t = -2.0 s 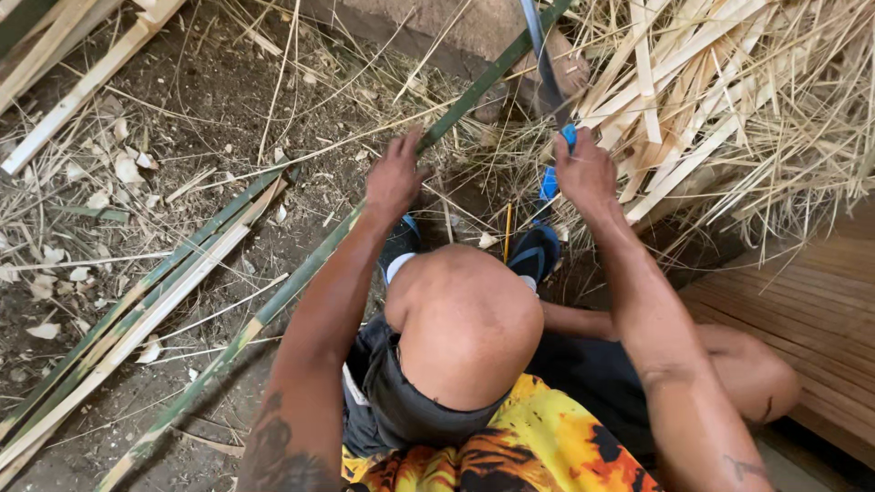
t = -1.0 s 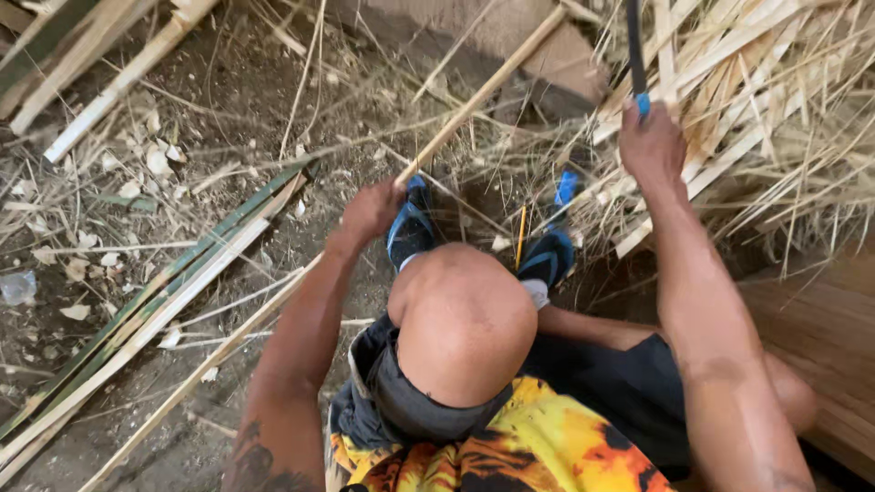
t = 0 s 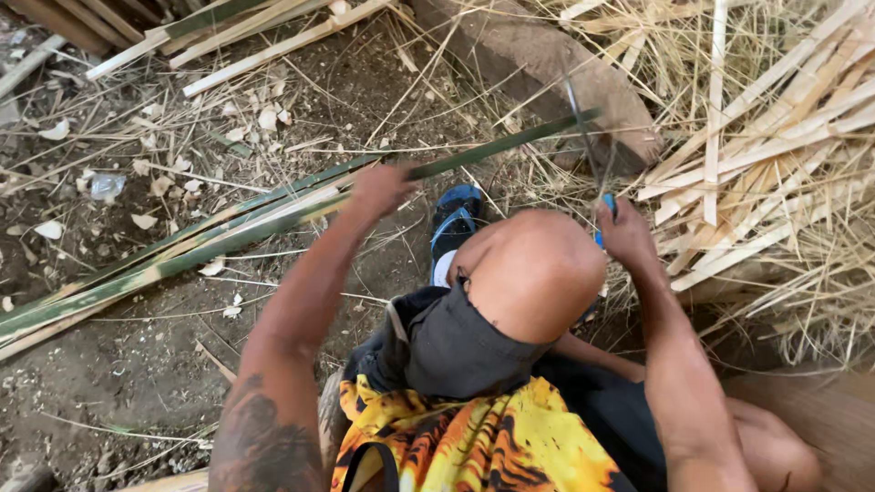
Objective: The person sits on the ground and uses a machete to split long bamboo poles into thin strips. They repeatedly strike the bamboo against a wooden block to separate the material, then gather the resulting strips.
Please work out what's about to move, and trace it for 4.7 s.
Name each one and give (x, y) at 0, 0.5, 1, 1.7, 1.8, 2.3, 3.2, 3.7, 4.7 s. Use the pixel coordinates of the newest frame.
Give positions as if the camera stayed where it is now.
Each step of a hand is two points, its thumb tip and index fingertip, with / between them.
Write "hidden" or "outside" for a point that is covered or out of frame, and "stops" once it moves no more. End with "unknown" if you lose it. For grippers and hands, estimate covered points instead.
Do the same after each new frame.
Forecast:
machete with blue handle: (591, 153) (570, 152) (632, 160) (684, 180) (688, 182) (702, 151) (653, 104) (529, 33) (627, 173)
green bamboo strip: (294, 219) (221, 261) (239, 260) stops
bunch of thin bamboo shavings: (424, 148) (424, 148) (424, 148) (565, 204) (572, 190) (594, 153) (488, 103) (430, 58) outside
left hand: (411, 189)/(414, 176) (369, 216)/(368, 200) (450, 156)/(407, 99) (558, 219)/(564, 186) (561, 207)/(567, 191) (598, 187)/(601, 150) (496, 113)/(487, 118) (441, 71)/(439, 82) (864, 133)/outside
right hand: (601, 201)/(609, 213) (571, 200)/(599, 175) (612, 210)/(618, 212) (654, 233)/(657, 235) (661, 236)/(664, 239) (678, 204)/(663, 209) (638, 169)/(655, 154) (533, 85)/(547, 86) (608, 202)/(612, 211)

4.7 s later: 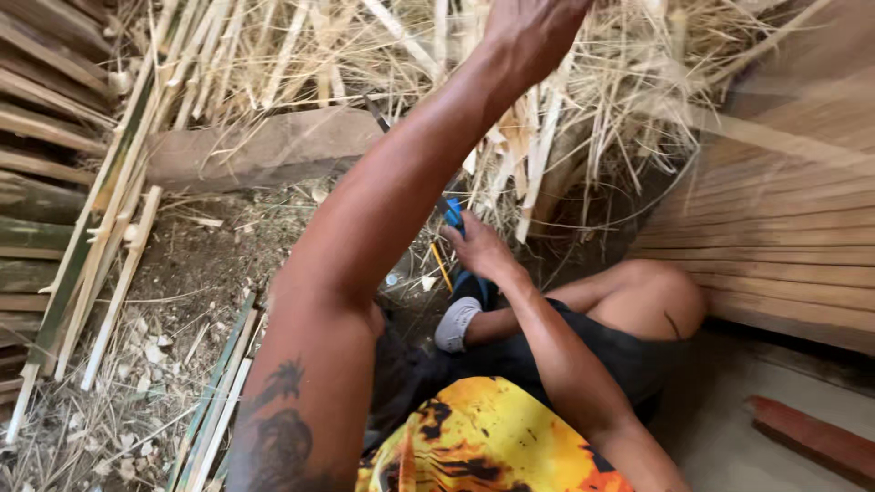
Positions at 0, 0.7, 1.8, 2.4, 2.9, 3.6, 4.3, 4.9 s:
machete with blue handle: (440, 194) (337, 175) (219, 152) (347, 133) (433, 156) (441, 163) (379, 255) (404, 224)
long pale bamboo slat: (139, 239) (139, 239) (102, 237) (131, 186) (333, 180) (359, 182) (385, 172) (386, 172)
left hand: (559, 31)/(573, 3) (262, 217)/(253, 212) (126, 214)/(115, 207) (165, 179)/(147, 202) (344, 247)/(309, 241) (359, 205)/(349, 200) (375, 262)/(387, 280) (373, 295)/(380, 305)
right hand: (445, 229)/(460, 227) (382, 230)/(393, 224) (263, 200)/(278, 188) (386, 198)/(400, 196) (448, 215)/(459, 215) (459, 222)/(470, 223) (429, 258)/(449, 239) (447, 238)/(467, 219)

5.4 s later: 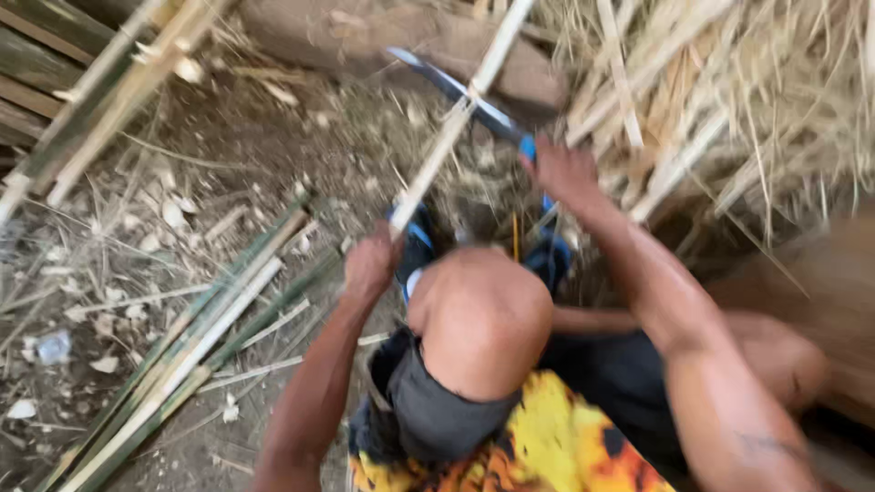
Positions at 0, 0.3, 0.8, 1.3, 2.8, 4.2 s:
machete with blue handle: (481, 109) (485, 113) (453, 151) (427, 187) (473, 108) (496, 105)
long pale bamboo slat: (462, 112) (464, 111) (461, 124) (440, 150) (407, 192) (378, 201)
left hand: (402, 236)/(382, 233) (401, 239)/(382, 230) (415, 229)/(392, 224) (414, 224)/(396, 230) (395, 244)/(383, 246) (389, 279)/(395, 261)
right hand: (518, 154)/(542, 151) (503, 180)/(522, 165) (488, 191)/(510, 184) (479, 213)/(500, 196) (502, 173)/(525, 160) (516, 168)/(536, 139)

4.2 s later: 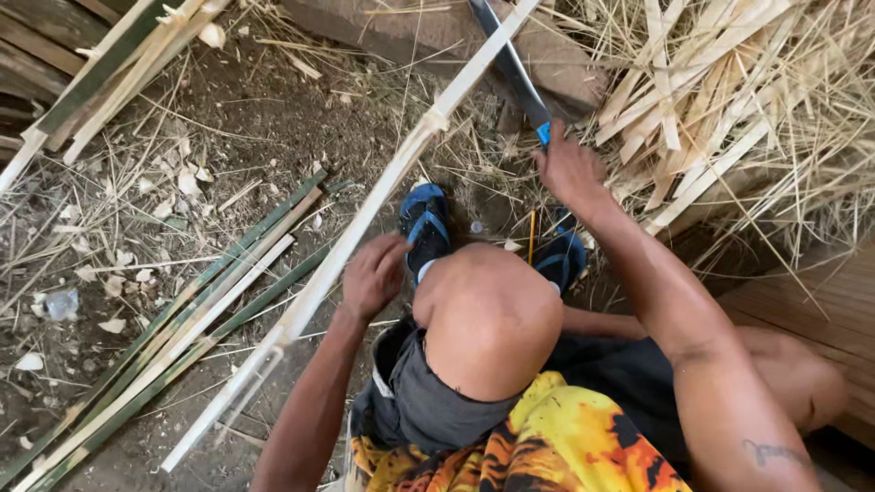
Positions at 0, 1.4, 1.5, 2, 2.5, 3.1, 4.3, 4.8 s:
machete with blue handle: (520, 82) (509, 84) (510, 87) (497, 79) (435, 185) (540, 78) (542, 66) (500, 89)
long pale bamboo slat: (390, 178) (424, 196) (413, 191) (430, 177) (417, 194) (405, 202) (413, 169) (410, 199)
left hand: (397, 259)/(405, 242) (342, 273)/(317, 186) (344, 233)/(325, 165) (440, 190)/(411, 165) (398, 224)/(387, 225) (396, 256)/(361, 221) (435, 168)/(410, 161) (395, 236)/(373, 218)
right hand: (534, 152)/(558, 122) (532, 145)/(554, 122) (532, 149)/(552, 120) (510, 148)/(536, 143) (507, 172)/(526, 162) (559, 137)/(584, 132) (549, 117)/(571, 115) (520, 147)/(542, 143)

